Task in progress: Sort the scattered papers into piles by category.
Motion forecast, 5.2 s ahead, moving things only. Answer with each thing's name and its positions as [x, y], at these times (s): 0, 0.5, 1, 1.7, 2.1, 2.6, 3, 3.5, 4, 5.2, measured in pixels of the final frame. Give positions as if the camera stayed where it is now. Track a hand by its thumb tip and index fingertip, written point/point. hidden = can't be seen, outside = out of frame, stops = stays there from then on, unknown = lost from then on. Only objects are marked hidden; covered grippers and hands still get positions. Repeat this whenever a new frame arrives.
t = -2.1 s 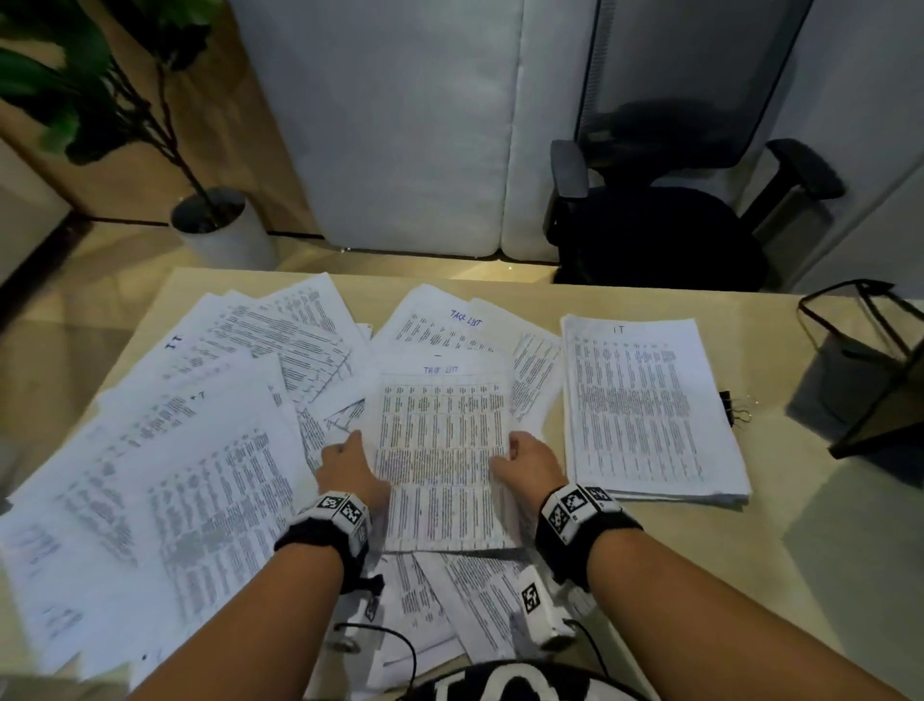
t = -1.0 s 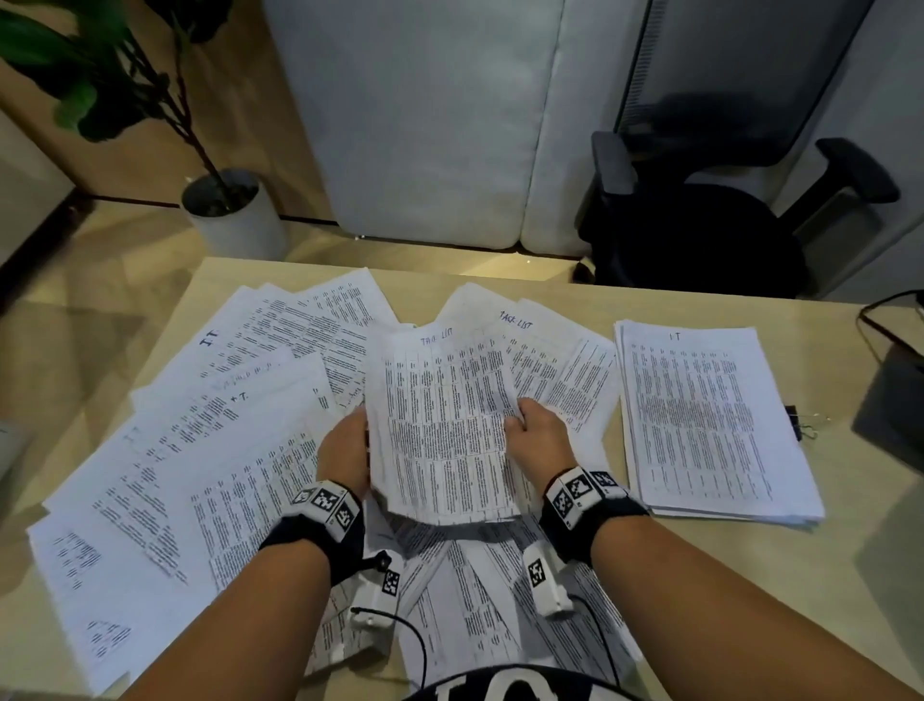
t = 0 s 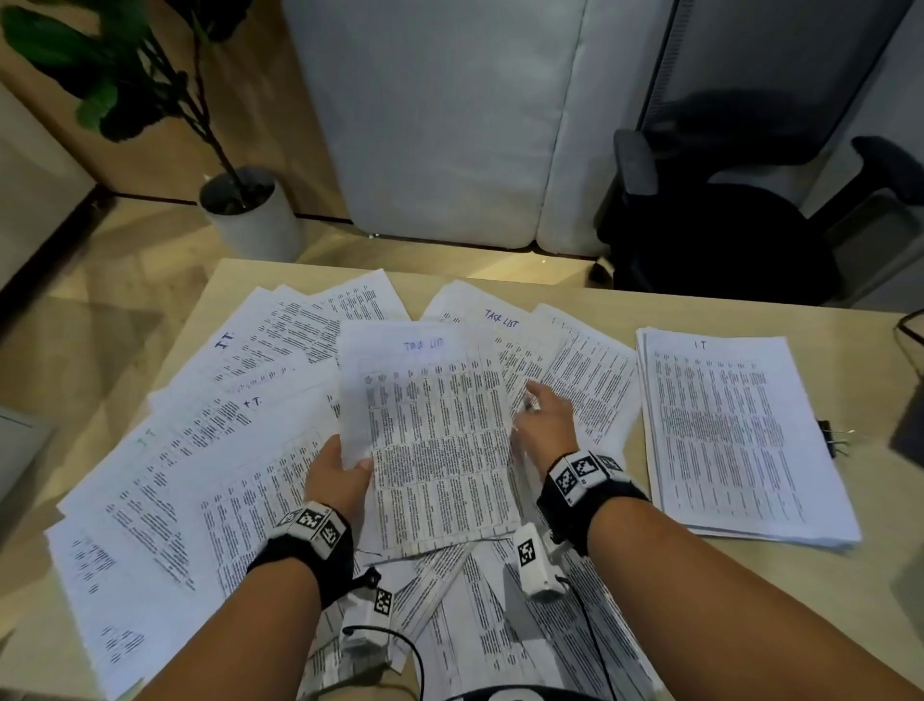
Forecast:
bunch of sheets headed Task List: [430, 438] [409, 440] [407, 443] [453, 395] [549, 409] [527, 473] [549, 345] [552, 399] [615, 385] [742, 435]
single sheet headed Task List: [491, 332] [491, 332] [478, 341] [574, 348] hidden hidden hidden hidden hidden hidden
left hand: [363, 461]/[358, 439] [335, 455]/[330, 440] [336, 455]/[331, 439] [380, 396]/[382, 396] [476, 420]/[466, 415] [470, 466]/[449, 438] [487, 382]/[461, 350] [481, 431]/[473, 389] [550, 437]/[539, 402] [633, 481]/[625, 460]
right hand: [522, 418]/[525, 381] [504, 398]/[556, 352] [507, 392]/[522, 356] [591, 353]/[590, 342] [645, 410]/[631, 392] [619, 422]/[602, 420] [624, 399]/[650, 334] [622, 441]/[631, 389] [707, 435]/[698, 419] [746, 484]/[726, 457]

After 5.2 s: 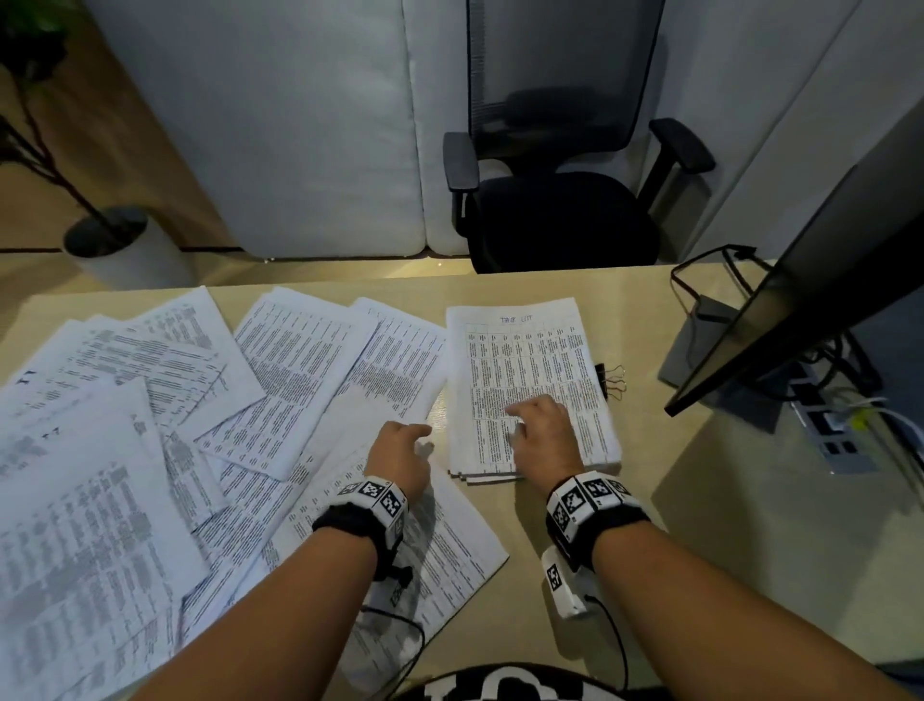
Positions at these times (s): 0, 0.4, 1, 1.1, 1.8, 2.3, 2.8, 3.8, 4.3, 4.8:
bunch of printed sheets with blank header: [419, 542] [419, 542] [374, 500] [385, 455] [260, 409] [229, 484] [240, 484] [223, 515] [225, 501] [247, 524]
printed table sheet: [79, 556] [79, 556] [79, 556] [79, 556] [79, 556] [79, 556] [112, 557] [28, 530] hidden hidden
left hand: [427, 444]/[426, 426] [299, 518]/[293, 463] [279, 546]/[249, 491] [274, 547]/[249, 493] [196, 436]/[153, 404] [83, 518]/[61, 506] [49, 578]/outside outside [55, 592]/[45, 560] [24, 597]/[4, 589]
right hand: [522, 429]/[507, 408] [412, 469]/[419, 435] [397, 445]/[401, 451] [407, 414]/[413, 416] [280, 390]/[270, 383] [254, 447]/[255, 447] [259, 450]/[262, 445] [237, 458]/[235, 451] [235, 459]/[245, 437] [255, 467]/[260, 460]

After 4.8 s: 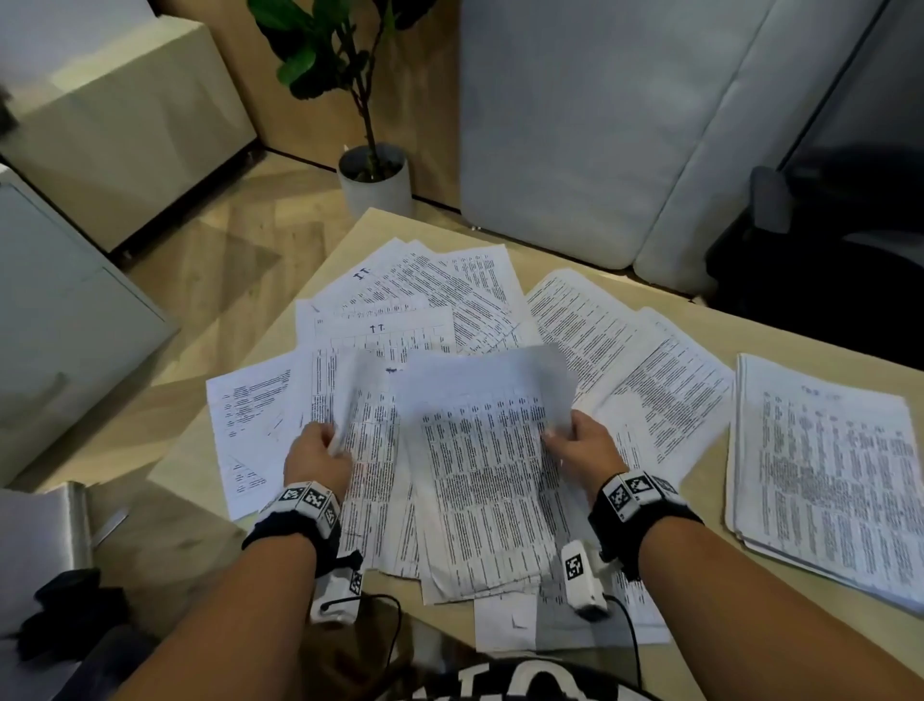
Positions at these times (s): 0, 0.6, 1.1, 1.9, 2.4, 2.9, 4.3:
bunch of printed sheets with blank header: [484, 470] [492, 464] [516, 441] [514, 441] [520, 472] [524, 447] [609, 313]
printed sheets headed IT: [368, 390] [368, 390] [388, 422] [404, 384] [418, 407] [420, 409] hidden
left hand: [348, 452]/[335, 438] [370, 466]/[310, 420] [348, 442]/[341, 423] [420, 425]/[427, 415] [400, 445]/[367, 403] [415, 437]/[378, 401] [523, 301]/[520, 296]
right hand: [546, 431]/[545, 426] [559, 437]/[554, 438] [577, 421]/[572, 411] [573, 426]/[580, 402] [585, 447]/[577, 420] [589, 423]/[589, 411] [686, 344]/[706, 313]

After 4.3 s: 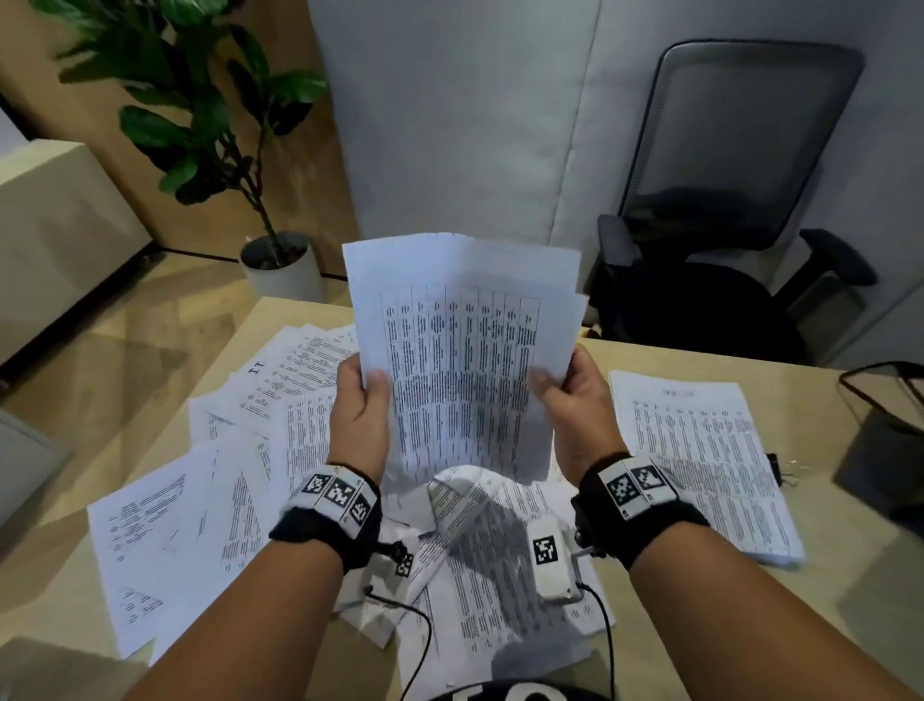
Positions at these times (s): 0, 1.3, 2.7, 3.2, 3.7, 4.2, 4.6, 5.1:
bunch of printed sheets with blank header: [462, 361] [491, 409] [694, 457] stops
bunch of printed table sheets: [306, 434] [306, 434] [306, 434] [306, 434] [348, 462] [351, 467] [411, 460] [458, 492]
densely printed sheets: [303, 361] [303, 361] [303, 361] [303, 361] [303, 361] [303, 361] [303, 361] [326, 391]
left hand: [380, 366]/[381, 361] [439, 470]/[422, 422] [629, 499]/[628, 473] [508, 476]/[505, 458] [351, 505]/[305, 470] [338, 518]/[272, 469] [351, 493]/[348, 480] [342, 439]/[289, 441]
right hand: [528, 377]/[536, 348] [561, 463]/[556, 457] [739, 506]/[724, 472] [585, 477]/[577, 465] [495, 476]/[494, 448] [488, 495]/[482, 493] [446, 453]/[465, 429] [514, 465]/[524, 469]

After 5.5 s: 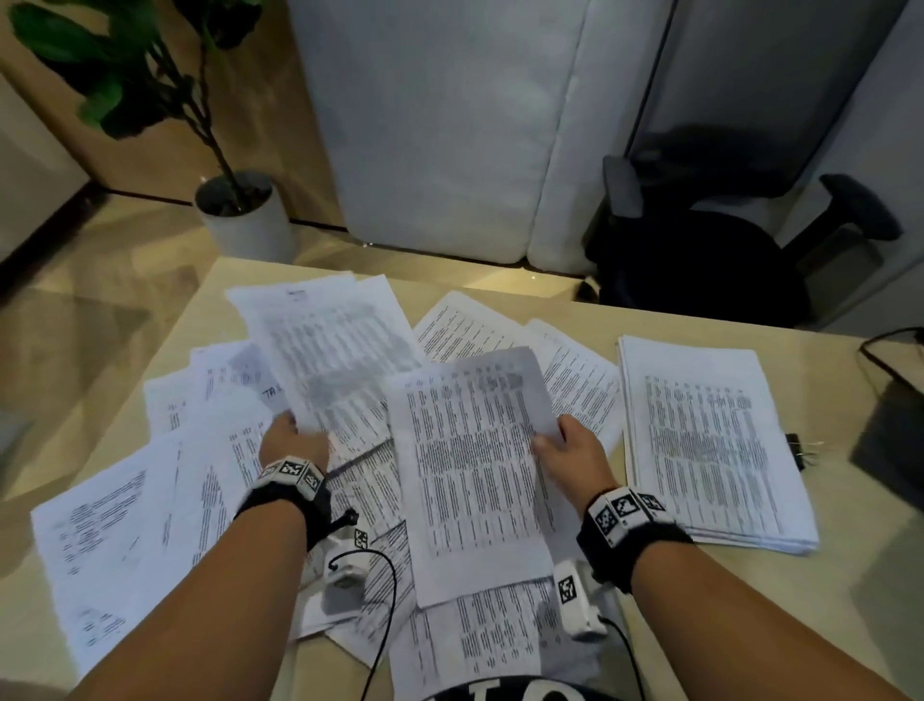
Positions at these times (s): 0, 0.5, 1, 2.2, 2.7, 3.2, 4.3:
bunch of printed table sheets: [479, 470] [462, 455] [455, 474] [470, 523] [476, 506] [436, 444] [475, 452]
printed table sheets: [358, 322] [358, 322] [358, 322] [358, 322] [341, 360] [385, 397] hidden
left hand: [314, 428]/[297, 419] [360, 506]/[356, 509] [354, 509]/[359, 504] [305, 496]/[285, 477] [319, 441]/[304, 438] [293, 429]/[296, 418] [385, 462]/[388, 461]
right hand: [537, 437]/[544, 441] [521, 442]/[530, 429] [515, 456]/[528, 433] [531, 489]/[534, 475] [543, 474]/[540, 464] [507, 425]/[491, 418] [546, 433]/[543, 420]

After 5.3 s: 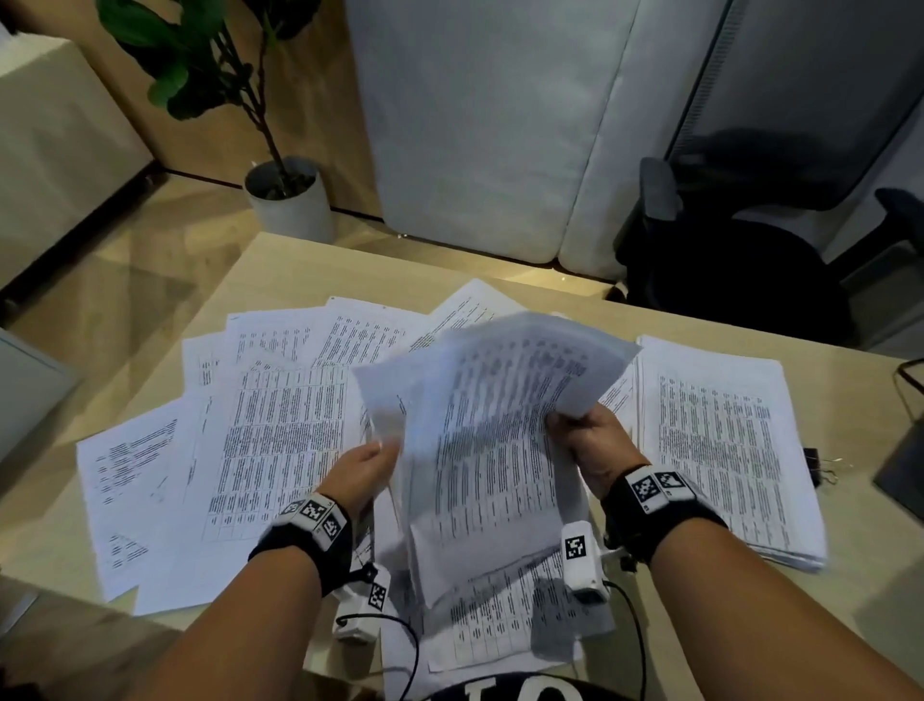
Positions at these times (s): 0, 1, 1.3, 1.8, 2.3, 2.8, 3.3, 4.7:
bunch of printed table sheets: [491, 448] [521, 386] [506, 405] [498, 403] [597, 397] [743, 440] [740, 448] [723, 446]
printed table sheet: [271, 455] [271, 455] [271, 455] [271, 455] [271, 455] [271, 455] [271, 455] [285, 437]
left hand: [406, 434]/[407, 452] [446, 388]/[443, 353] [431, 396]/[391, 339] [430, 462]/[414, 428] [520, 457]/[517, 444] [644, 494]/[644, 489] [656, 511]/[626, 483] [360, 454]/[318, 416]
right hand: [544, 425]/[541, 410] [572, 415]/[576, 367] [571, 411]/[585, 358] [552, 465]/[550, 434] [661, 465]/[655, 459] [816, 525]/[808, 514] [822, 538]/[814, 501] [512, 478]/[524, 422]

